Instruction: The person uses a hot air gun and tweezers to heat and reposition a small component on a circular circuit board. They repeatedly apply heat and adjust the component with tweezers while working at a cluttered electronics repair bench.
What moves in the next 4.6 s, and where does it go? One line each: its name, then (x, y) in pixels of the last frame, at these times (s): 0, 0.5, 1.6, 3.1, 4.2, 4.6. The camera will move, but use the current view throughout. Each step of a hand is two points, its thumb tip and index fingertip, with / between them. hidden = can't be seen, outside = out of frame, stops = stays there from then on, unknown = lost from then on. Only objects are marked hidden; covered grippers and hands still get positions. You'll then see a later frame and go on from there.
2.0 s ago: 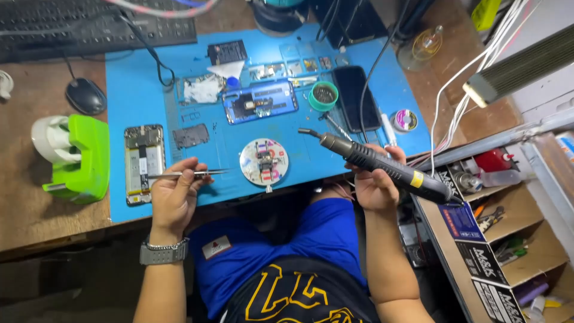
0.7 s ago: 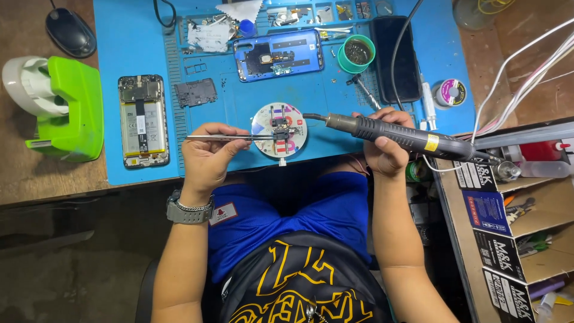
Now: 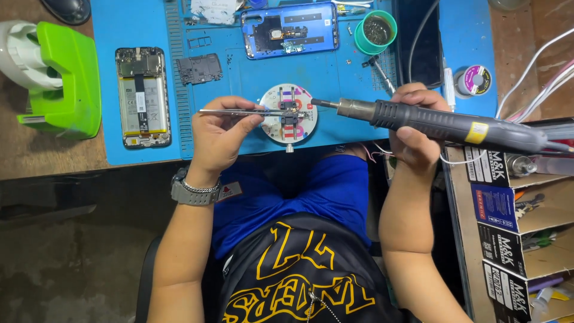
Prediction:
black hot air gun: (432, 124) (422, 137) (411, 133) (416, 130) (407, 136) (408, 137)
right hand: (401, 135)/(413, 105) (382, 137)/(394, 119) (364, 131)/(378, 117) (374, 128)/(388, 114) (361, 135)/(377, 119) (362, 137)/(378, 121)

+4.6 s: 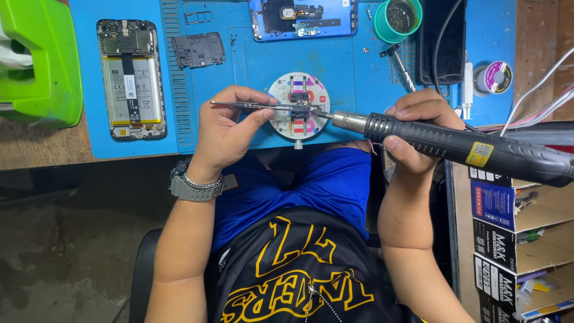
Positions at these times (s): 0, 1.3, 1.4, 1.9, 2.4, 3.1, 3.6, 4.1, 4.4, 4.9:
black hot air gun: (434, 140) (445, 128) (441, 129) (439, 134) (438, 140) (437, 136) stops
left hand: (274, 110)/(265, 100) (277, 113)/(269, 102) (277, 114)/(270, 101) (278, 114)/(272, 102) (281, 111)/(274, 100) (276, 113)/(276, 103) (278, 112)/(276, 100) stops
right hand: (383, 137)/(400, 119) (392, 123)/(408, 106) (387, 125)/(404, 108) (387, 132)/(404, 115) (385, 139)/(400, 118) (396, 137)/(409, 114) (398, 134)/(411, 112) (393, 134)/(406, 112) (393, 134)/(406, 112) (398, 139)/(411, 116)

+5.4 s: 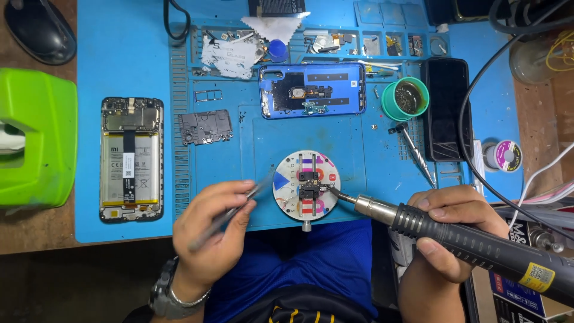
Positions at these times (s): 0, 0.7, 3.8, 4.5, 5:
black hot air gun: (469, 246) (477, 260) (550, 304) (498, 270) (481, 260)
metal tweezers: (231, 213) (241, 205) (239, 227) (239, 227) (242, 197)
left hand: (252, 205)/(245, 201) (249, 232)/(235, 204) unknown
right hand: (424, 239)/(439, 217) (423, 249)/(437, 225) outside/(468, 310) (448, 257)/(463, 236) (431, 246)/(447, 227)

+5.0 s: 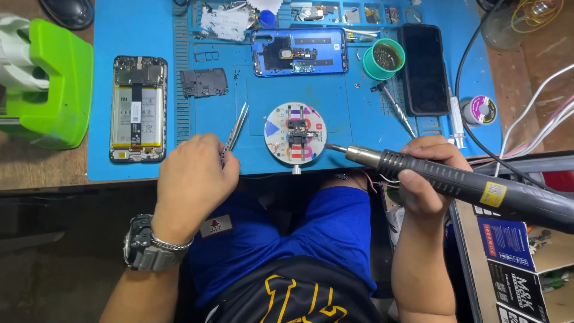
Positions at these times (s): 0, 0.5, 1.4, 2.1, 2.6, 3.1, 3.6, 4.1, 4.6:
black hot air gun: (447, 179) (446, 178) (439, 160) (440, 156) (442, 152) (434, 154) (435, 150) (434, 145) (432, 137)
metal tweezers: (233, 137) (256, 139) (250, 138) (268, 135) (271, 138) (270, 137) (268, 146) stops
left hand: (226, 157)/(216, 159) (231, 152)/(239, 134) (256, 145)/(258, 134) (275, 145)/(276, 131) (276, 146)/(278, 139) (278, 146)/(279, 137) (277, 151)/(278, 146) stops
right hand: (403, 174)/(417, 157) (406, 174)/(417, 156) (398, 155)/(412, 138) (395, 155)/(407, 135) (396, 151)/(408, 132) (388, 153)/(401, 134) (388, 151)/(400, 132) (386, 146)/(398, 126) (382, 141)/(392, 121)

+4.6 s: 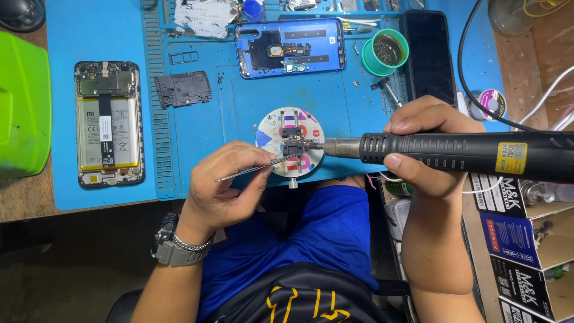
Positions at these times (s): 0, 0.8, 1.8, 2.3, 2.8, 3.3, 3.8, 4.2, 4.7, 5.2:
black hot air gun: (448, 153) (449, 146) (458, 146) (459, 148) (459, 149) (464, 152) (462, 160) (477, 163) (471, 165) (464, 162)
metal tweezers: (257, 168) (260, 166) (261, 167) (261, 166) (259, 165) (259, 162) (258, 160) (266, 155) stops
left hand: (269, 167)/(270, 162) (270, 167)/(271, 162) (268, 169)/(270, 161) (268, 168)/(268, 161) (267, 167)/(267, 160) (268, 165)/(268, 159) (268, 163)/(268, 156) (272, 158)/(272, 151) (271, 159)/(270, 150) (273, 158)/(271, 156)
right hand: (389, 155)/(401, 132) (391, 151)/(402, 128) (400, 152)/(413, 125) (401, 153)/(414, 125) (401, 153)/(414, 127) (403, 154)/(417, 129) (404, 160)/(417, 137) (414, 161)/(429, 137) (413, 163)/(428, 141) (399, 162)/(409, 136)

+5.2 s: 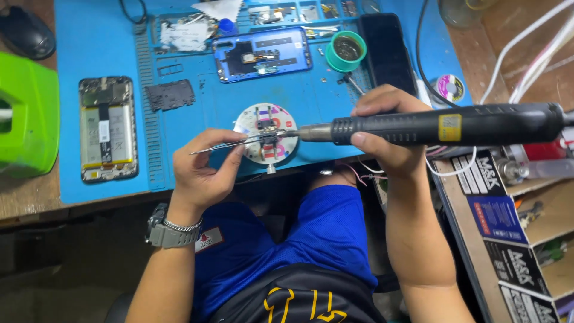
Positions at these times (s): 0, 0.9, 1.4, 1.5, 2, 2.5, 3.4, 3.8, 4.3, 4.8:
black hot air gun: (404, 128) (400, 126) (403, 124) (401, 126) (399, 123) (393, 124) (378, 104) (372, 100) (383, 101) (387, 104)
right hand: (348, 135)/(358, 113) (350, 132)/(361, 112) (357, 132)/(364, 109) (355, 133)/(362, 110) (354, 132)/(362, 110) (348, 131)/(357, 110) (326, 115)/(338, 98) (321, 111)/(332, 95) (332, 113)/(343, 98) (335, 115)/(346, 99)

